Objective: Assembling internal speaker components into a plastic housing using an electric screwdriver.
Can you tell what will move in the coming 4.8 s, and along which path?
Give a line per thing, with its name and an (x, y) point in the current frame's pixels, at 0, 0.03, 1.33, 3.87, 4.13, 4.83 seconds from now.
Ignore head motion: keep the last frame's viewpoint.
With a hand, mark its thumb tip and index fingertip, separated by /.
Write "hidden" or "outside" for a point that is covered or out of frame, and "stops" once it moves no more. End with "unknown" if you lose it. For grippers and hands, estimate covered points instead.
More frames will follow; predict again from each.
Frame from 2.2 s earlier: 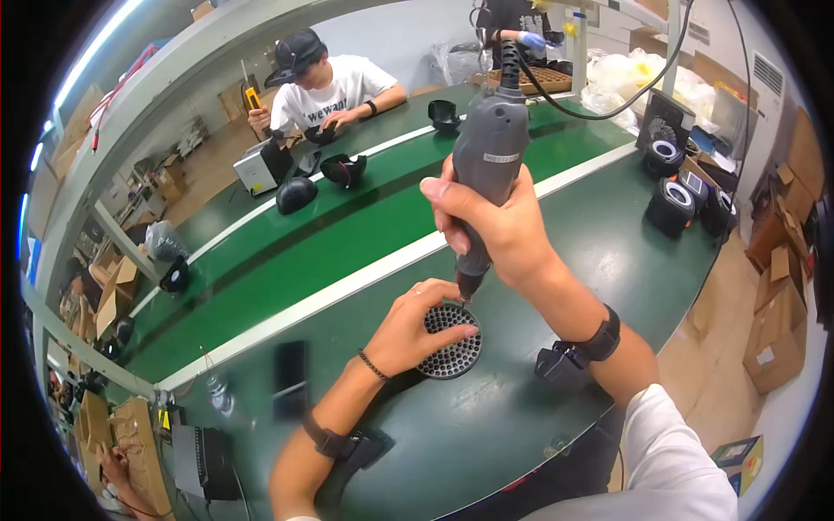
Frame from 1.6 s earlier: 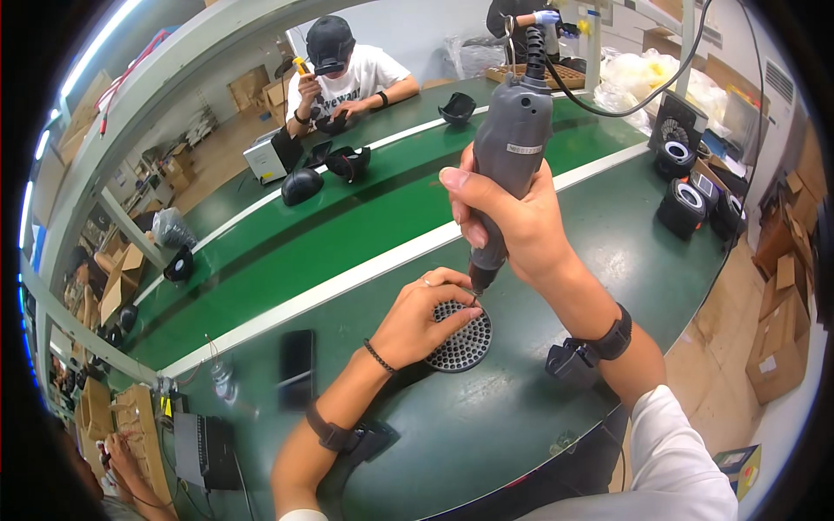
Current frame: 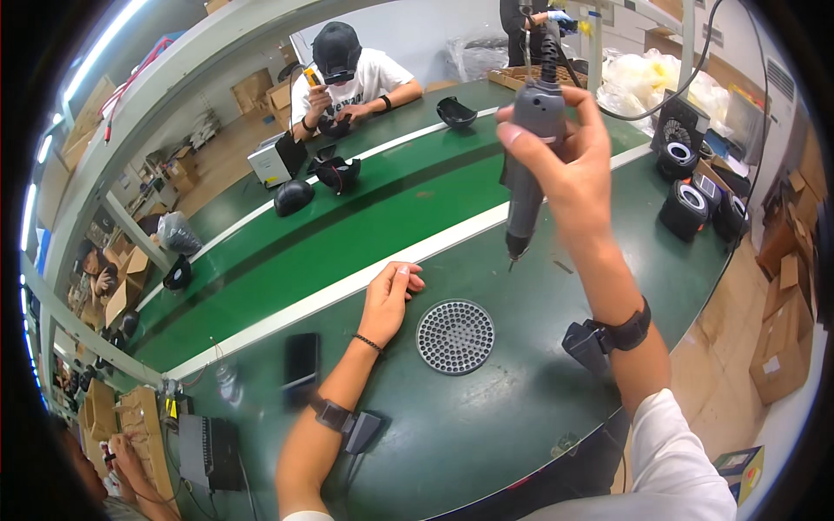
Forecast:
gray electric screwdriver: (532, 163) (537, 159) (487, 208) (487, 208) (487, 208) (526, 188)
right hand: (501, 130)/(534, 100) (511, 122)/(548, 90) (544, 161)/(584, 58) unknown

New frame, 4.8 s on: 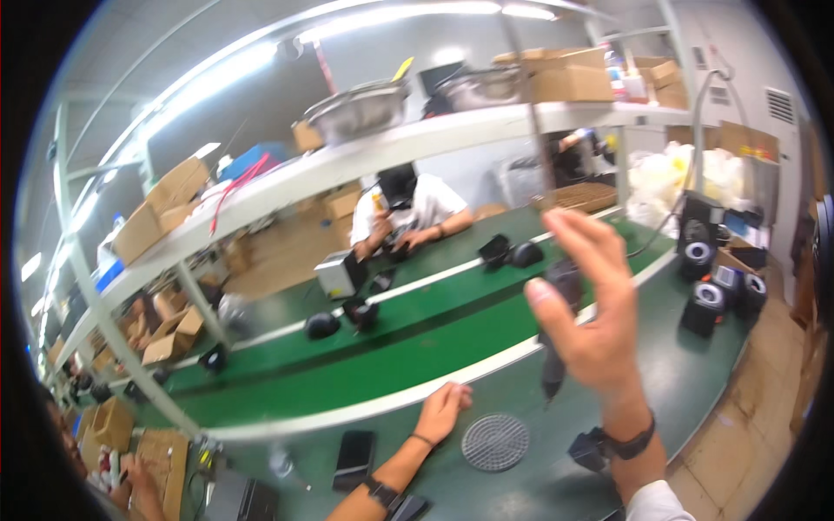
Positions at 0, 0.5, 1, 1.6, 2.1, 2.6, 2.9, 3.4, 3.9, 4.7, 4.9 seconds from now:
gray electric screwdriver: (558, 326) (554, 307) (551, 304) (551, 312) (612, 305) (596, 309) (584, 314) stops
left hand: (458, 386)/(469, 392) (461, 378)/(472, 385) (460, 379)/(472, 386) (460, 376)/(473, 384) (478, 370)/(486, 381) (466, 383)/(474, 390) (462, 380)/(471, 387) (469, 383)/(478, 389) (479, 389)/(484, 391) (468, 382)/(475, 390) (468, 378)/(477, 385)
right hand: (542, 286)/(555, 221) (541, 276)/(558, 210) (537, 268)/(553, 195) (543, 287)/(557, 221) (620, 262)/(623, 226) (595, 282)/(592, 255) (658, 267)/(668, 190) (598, 354)/(597, 354) (529, 267)/(527, 252) (552, 279)/(547, 259) (615, 305)/(609, 283)

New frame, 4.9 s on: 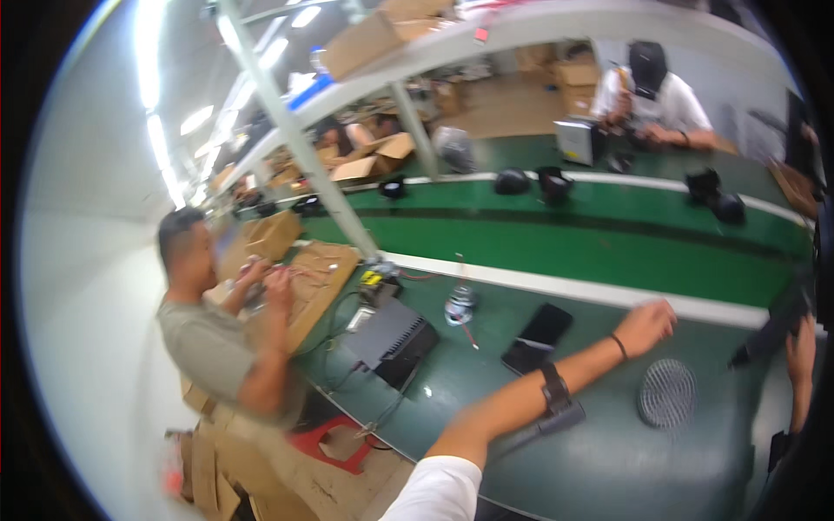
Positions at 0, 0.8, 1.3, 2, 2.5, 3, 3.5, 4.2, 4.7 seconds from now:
black plastic housing with speaker: hidden (651, 513) (632, 487) (632, 485) (637, 489) (650, 487) (649, 486) (648, 484) (645, 478)
left hand: (666, 309)/(667, 320) (605, 482)/(626, 448) (617, 463)/(630, 451) (620, 462)/(628, 452) (620, 472)/(632, 452) (611, 476)/(628, 436) (610, 474)/(629, 439) (609, 483)/(623, 445) (623, 465)/(626, 425)
right hand: (787, 325)/(795, 299) outside (613, 506)/(639, 484) (612, 501)/(637, 482) (609, 503)/(637, 486) (609, 495)/(636, 491) (609, 493)/(639, 491) (610, 495)/(634, 501) (657, 513)/(685, 511)

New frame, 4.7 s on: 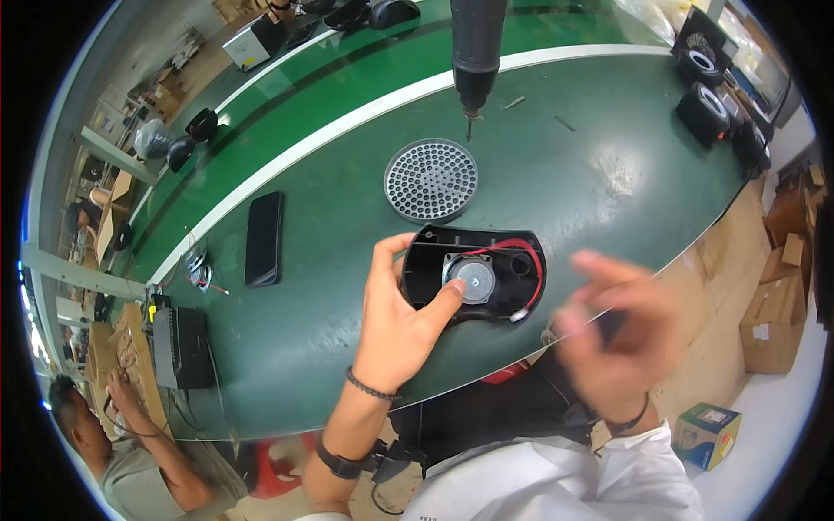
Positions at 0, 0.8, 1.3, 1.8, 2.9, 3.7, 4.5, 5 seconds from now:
gray electric screwdriver: (477, 46) (545, 31) (616, 164) (601, 188) (560, 170) (557, 167) (558, 184) (556, 193)
black plastic housing with speaker: (474, 274) (477, 260) (481, 256) (488, 252) (503, 250) (503, 237) (499, 240) (493, 235)
left hand: (460, 279)/(424, 235) (472, 258)/(457, 204) (478, 259)/(459, 200) (487, 265)/(464, 204) (503, 268)/(474, 209) (504, 258)/(478, 193) (508, 259)/(478, 194) (494, 255)/(471, 189)
right hand: (557, 305)/(598, 278) outside (700, 172)/(646, 84) (673, 168)/(677, 119) (713, 137)/(637, 31) (667, 224)/(585, 55) (692, 215)/(619, 71) (663, 239)/(617, 94)

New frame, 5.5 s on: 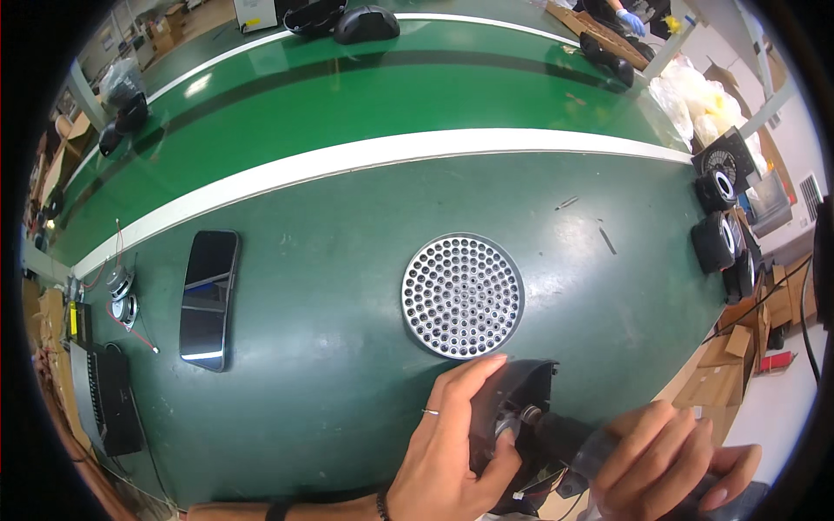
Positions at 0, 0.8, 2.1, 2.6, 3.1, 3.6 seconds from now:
gray electric screwdriver: (625, 466) (737, 278) (687, 281) (720, 330) (706, 428) (679, 472)
black plastic housing with speaker: (515, 425) (436, 458) (448, 464) (439, 463) (432, 450) (435, 458)
left hand: (508, 433)/(493, 356) (416, 467)/(375, 411) (436, 472)/(419, 400) (431, 469)/(420, 387) (426, 455)/(412, 386) (426, 477)/(420, 402)
right hand: outside/(728, 499) (682, 268)/(696, 183) (622, 282)/(633, 185) (690, 327)/(694, 210) unknown

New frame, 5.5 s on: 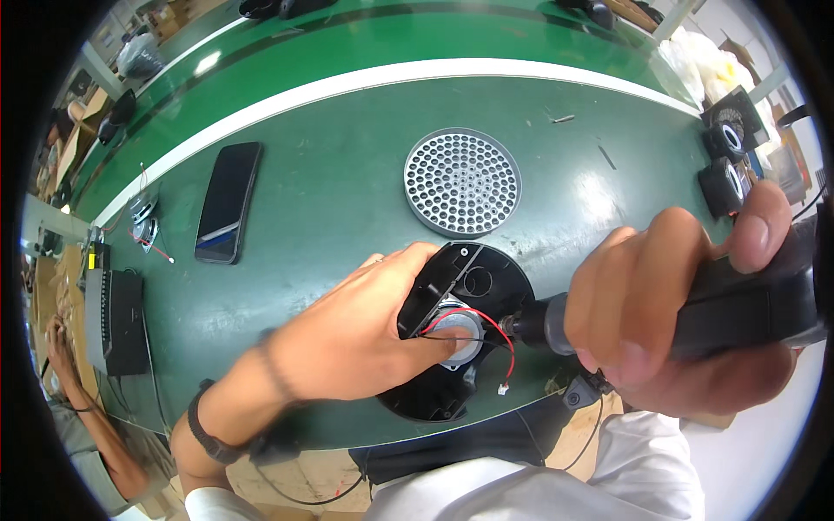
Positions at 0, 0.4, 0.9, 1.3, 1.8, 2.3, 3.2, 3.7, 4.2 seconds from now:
gray electric screwdriver: (697, 302) (693, 318) (724, 427) hidden hidden hidden hidden hidden hidden
black plastic housing with speaker: (456, 331) (458, 332) (457, 324) (450, 327) (418, 67) outside outside stops
black plastic housing with speaker: outside outside outside outside outside outside outside outside (749, 257)
left hand: (452, 346)/(458, 274) (464, 340)/(457, 275) (459, 327)/(444, 263) (461, 330)/(442, 263) (413, 70)/(388, 66) outside/(379, 2) (364, 136)/(350, 101) (363, 143)/(355, 110) (377, 215)/(388, 191)
right hand: (789, 375)/(754, 201) (733, 376)/(714, 254) (653, 478)/(674, 361) (761, 143)/(750, 75) (597, 105)/(614, 88) (546, 124)/(560, 111) (530, 9)/outside (542, 19)/(551, 15) (644, 317)/(662, 312)

